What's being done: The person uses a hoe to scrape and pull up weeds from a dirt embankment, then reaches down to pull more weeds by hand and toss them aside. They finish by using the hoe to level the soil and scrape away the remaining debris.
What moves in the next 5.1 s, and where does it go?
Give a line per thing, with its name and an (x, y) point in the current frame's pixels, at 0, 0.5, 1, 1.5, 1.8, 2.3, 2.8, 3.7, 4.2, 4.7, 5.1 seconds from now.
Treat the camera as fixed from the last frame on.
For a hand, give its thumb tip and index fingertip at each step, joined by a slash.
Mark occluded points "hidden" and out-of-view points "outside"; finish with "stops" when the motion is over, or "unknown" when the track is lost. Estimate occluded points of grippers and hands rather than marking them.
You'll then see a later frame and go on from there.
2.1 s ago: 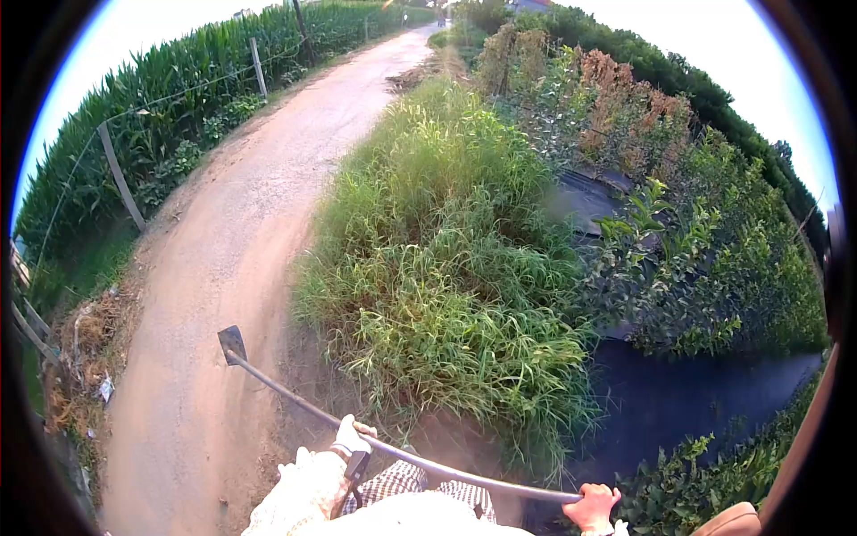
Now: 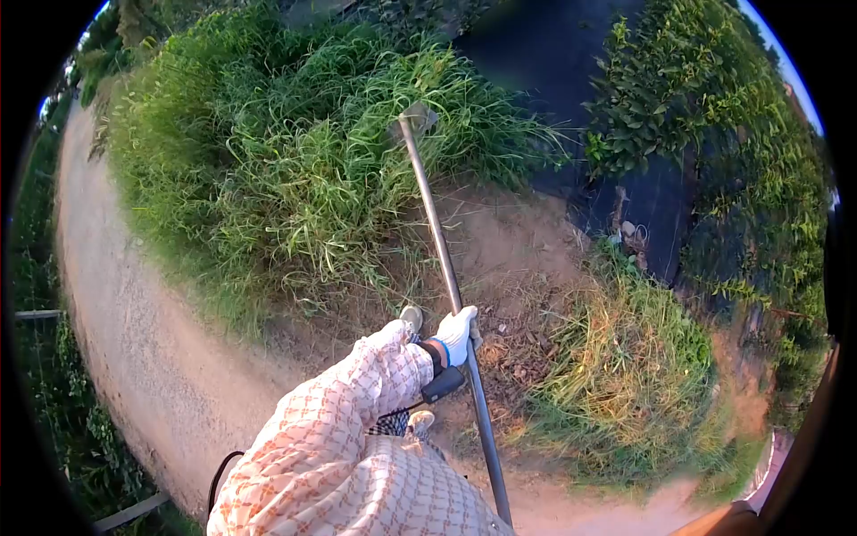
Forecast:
long metal-handled hoe: (449, 275) (445, 319) (441, 354) (397, 341) (437, 329) (482, 307) (463, 305) (477, 331) (469, 306) (472, 297) (475, 289)

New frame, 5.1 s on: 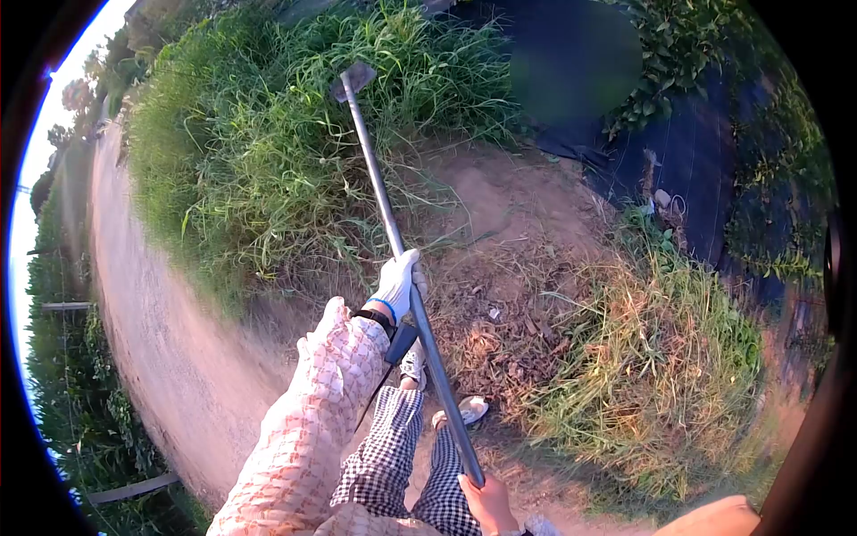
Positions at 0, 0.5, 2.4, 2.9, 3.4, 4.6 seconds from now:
long metal-handled hoe: (395, 241) (398, 251) hidden (413, 300) (431, 259) (428, 305)

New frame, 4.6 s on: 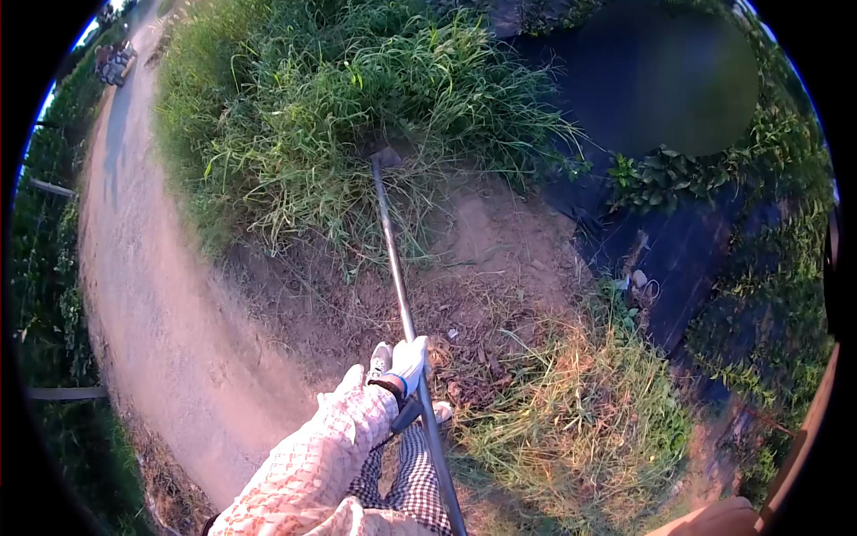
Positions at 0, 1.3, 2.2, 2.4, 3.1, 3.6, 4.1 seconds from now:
long metal-handled hoe: (406, 315) (408, 274) (399, 280) (398, 281) (390, 302) (402, 317) hidden
left hand: (426, 338)/(426, 350) (430, 288)/(427, 301) unknown
right hand: (456, 535)/(460, 530) (478, 534)/(483, 535) unknown

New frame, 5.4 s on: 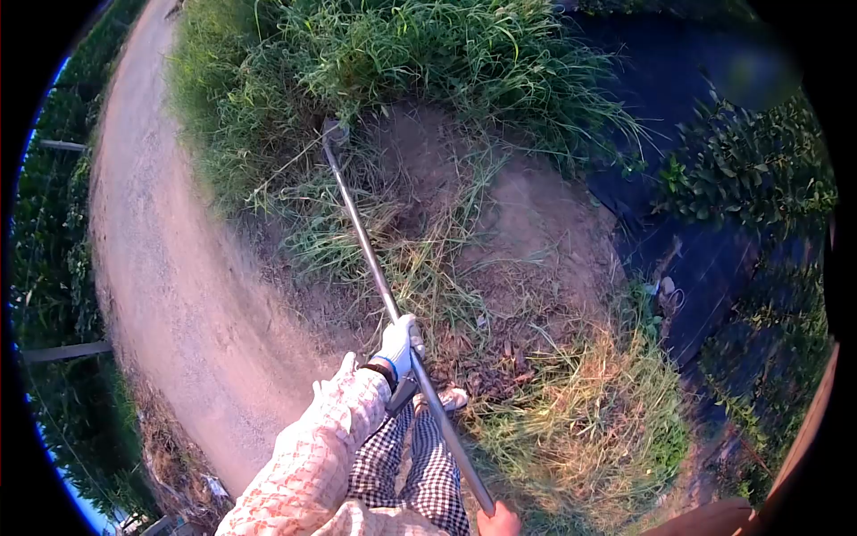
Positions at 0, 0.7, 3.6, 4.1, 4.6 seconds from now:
long metal-handled hoe: (388, 300) (380, 297) hidden (299, 344) (344, 367)

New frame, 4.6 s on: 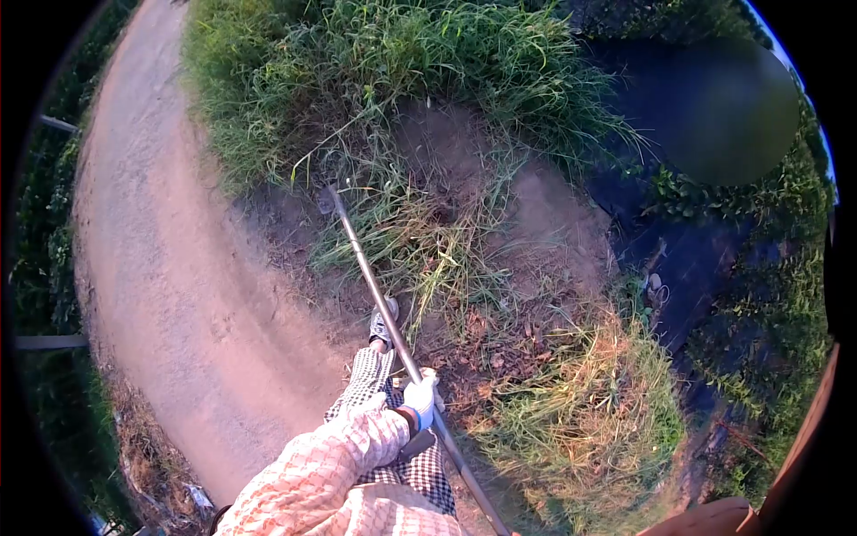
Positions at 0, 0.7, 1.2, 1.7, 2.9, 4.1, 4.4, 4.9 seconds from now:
long metal-handled hoe: (395, 335) (394, 316) (392, 316) (391, 315) (338, 215) (350, 286) (354, 308) (297, 280)
left hand: (430, 371)/(430, 373) (422, 344)/(423, 353) unknown
right hand: (493, 534)/(500, 533) (482, 520)/(489, 519) unknown

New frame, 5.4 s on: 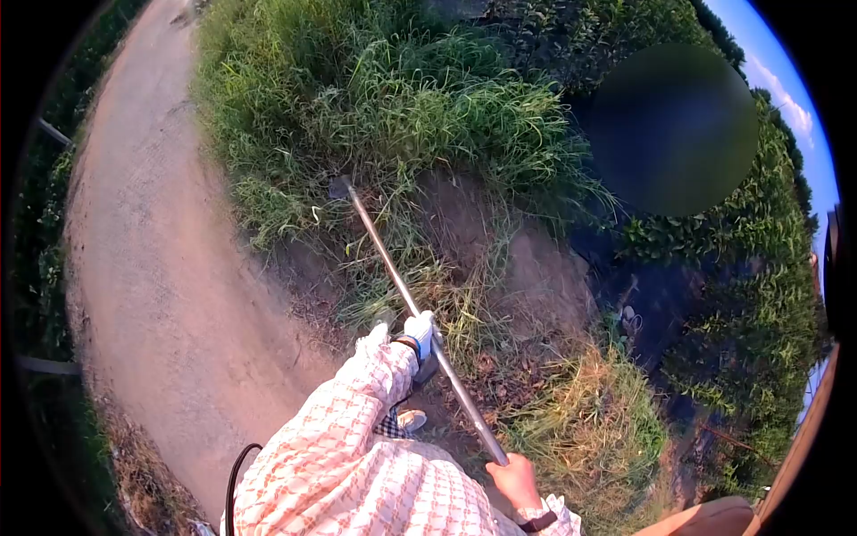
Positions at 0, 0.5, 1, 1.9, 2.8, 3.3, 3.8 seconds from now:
long metal-handled hoe: (410, 301) (376, 273) (437, 381) (419, 307) (496, 415) (398, 322) (373, 236)
left hand: (423, 306)/(425, 315) (392, 278)/(394, 286) (467, 400)/(469, 409) (441, 331)/(446, 341) (519, 458)/(519, 466) (421, 336)/(424, 345) (387, 248)/(386, 257)
right hand: (490, 460)/(498, 464) (470, 428)/(478, 433) outside (499, 477)/(506, 483) outside (493, 484)/(499, 486) (488, 432)/(495, 438)

